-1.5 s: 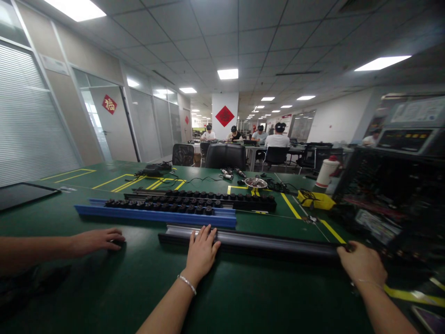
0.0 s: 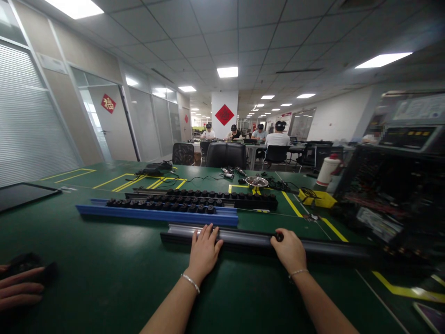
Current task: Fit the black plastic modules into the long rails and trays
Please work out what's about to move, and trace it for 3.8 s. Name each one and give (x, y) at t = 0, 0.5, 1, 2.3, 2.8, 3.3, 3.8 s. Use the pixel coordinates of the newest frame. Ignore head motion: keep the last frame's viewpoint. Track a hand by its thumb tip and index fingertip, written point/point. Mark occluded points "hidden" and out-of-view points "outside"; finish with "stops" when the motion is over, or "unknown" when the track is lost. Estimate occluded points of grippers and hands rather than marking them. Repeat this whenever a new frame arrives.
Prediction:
black plastic module: (279, 237) (264, 234) (247, 232) (216, 231) (192, 229) (177, 227) (156, 224)
left hand: (221, 241)/(219, 228) (220, 240)/(218, 228) (240, 241)/(235, 229) (216, 235)/(215, 227) (191, 232)/(191, 223) (175, 229)/(176, 220) (157, 226)/(156, 221)
right hand: (275, 236)/(276, 232) (260, 234)/(262, 230) (246, 233)/(246, 228) (266, 238)/(263, 231) stops

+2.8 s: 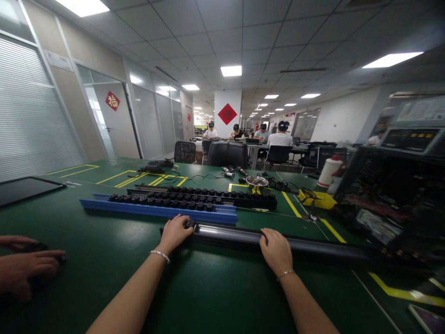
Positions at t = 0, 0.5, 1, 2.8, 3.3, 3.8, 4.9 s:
black plastic module: (191, 225) (176, 223) (156, 219) (133, 232) hidden hidden hidden
black plastic module: hidden hidden hidden (361, 251) (316, 243) (282, 238) (239, 230)
left hand: (190, 228)/(190, 220) (175, 225)/(176, 217) (157, 222)/(156, 217) (219, 239)/(218, 227) (219, 239)/(218, 227) (219, 239)/(218, 227) (237, 235)/(237, 226)
right hand: (264, 237)/(261, 230) (264, 237)/(261, 230) (264, 237)/(261, 230) (351, 245)/(359, 249) (309, 240)/(315, 241) (277, 236)/(282, 236) (240, 230)/(244, 231)

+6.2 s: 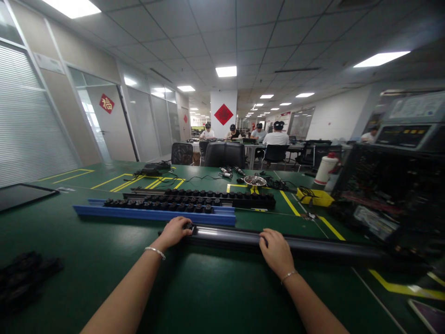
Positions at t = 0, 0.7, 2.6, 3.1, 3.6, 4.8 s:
black plastic module: (190, 227) (163, 225) (122, 244) hidden hidden hidden
black plastic module: hidden hidden hidden (373, 249) hidden (257, 240)
left hand: (189, 232)/(191, 223) (162, 228)/(165, 222) (220, 244)/(219, 232) stops
right hand: (263, 238)/(259, 237) (255, 248)/(262, 250) unknown

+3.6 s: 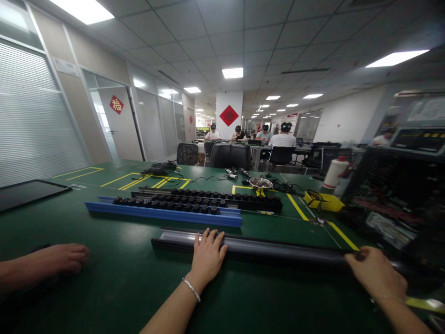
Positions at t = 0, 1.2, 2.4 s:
black plastic module: hidden (263, 243) (224, 240)

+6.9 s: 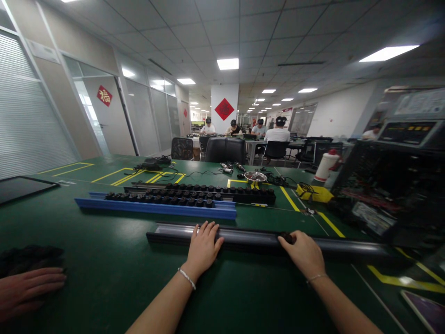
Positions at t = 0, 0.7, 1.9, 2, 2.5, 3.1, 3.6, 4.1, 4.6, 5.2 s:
black plastic module: (288, 238) (263, 235) (217, 232) (218, 231) (192, 229) (153, 225) (117, 233) (97, 244) stops
long dark grey rail: (250, 241) (250, 241) (250, 241) (250, 241) (250, 241) (250, 241) (250, 241) (222, 225) (125, 225) (125, 225)
long blue tray of black modules: (158, 205) (158, 205) (158, 205) (158, 205) (158, 205) (158, 205) (158, 205) (158, 205) (167, 203) (190, 199)
left hand: (221, 238)/(220, 226) (239, 243)/(238, 228) (208, 236)/(210, 223) (215, 238)/(218, 223) (189, 233)/(196, 228) (147, 225)/(155, 221) (112, 235)/(119, 234) (137, 212)/(140, 207) (183, 213)/(186, 208) (206, 202)/(208, 200)
right hand: (282, 236)/(290, 242) (258, 235)/(265, 240) (263, 248)/(265, 246) (263, 248)/(265, 246) (263, 247)/(264, 247) (262, 247)/(263, 247) (256, 246)/(258, 246) (228, 229)/(230, 229) (227, 215)/(225, 214) (252, 203)/(254, 205)

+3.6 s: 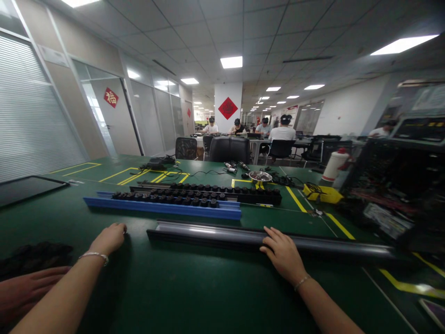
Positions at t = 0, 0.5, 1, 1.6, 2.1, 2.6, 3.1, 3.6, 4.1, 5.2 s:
black plastic module: (124, 232) (104, 242) (104, 242) (104, 242) (104, 242) (104, 242) (104, 242) hidden hidden hidden
long dark grey rail: (254, 241) (227, 227) (131, 226) (131, 226) (131, 226) (131, 226) (131, 226) (131, 226) hidden hidden
long blue tray of black modules: (165, 205) (165, 205) (172, 203) (194, 199) (212, 198) (245, 210) (254, 227) (243, 231) (244, 232) (270, 237)
left hand: (118, 233)/(125, 232) (142, 211)/(146, 206) (187, 212)/(190, 208) (211, 203)/(213, 200) (234, 202)/(235, 202) (276, 217)/(277, 218) (288, 231)/(287, 231) (284, 239)/(284, 237) (181, 217)/(169, 214) (222, 231)/(220, 222)
right hand: (262, 247)/(263, 247) (233, 229)/(235, 230) (231, 215)/(230, 214) (258, 203)/(259, 206) (286, 215)/(286, 219) (346, 239)/(343, 242) (356, 249)/(354, 254) (339, 247)/(336, 251) (343, 242)/(348, 238) (386, 249)/(393, 249)

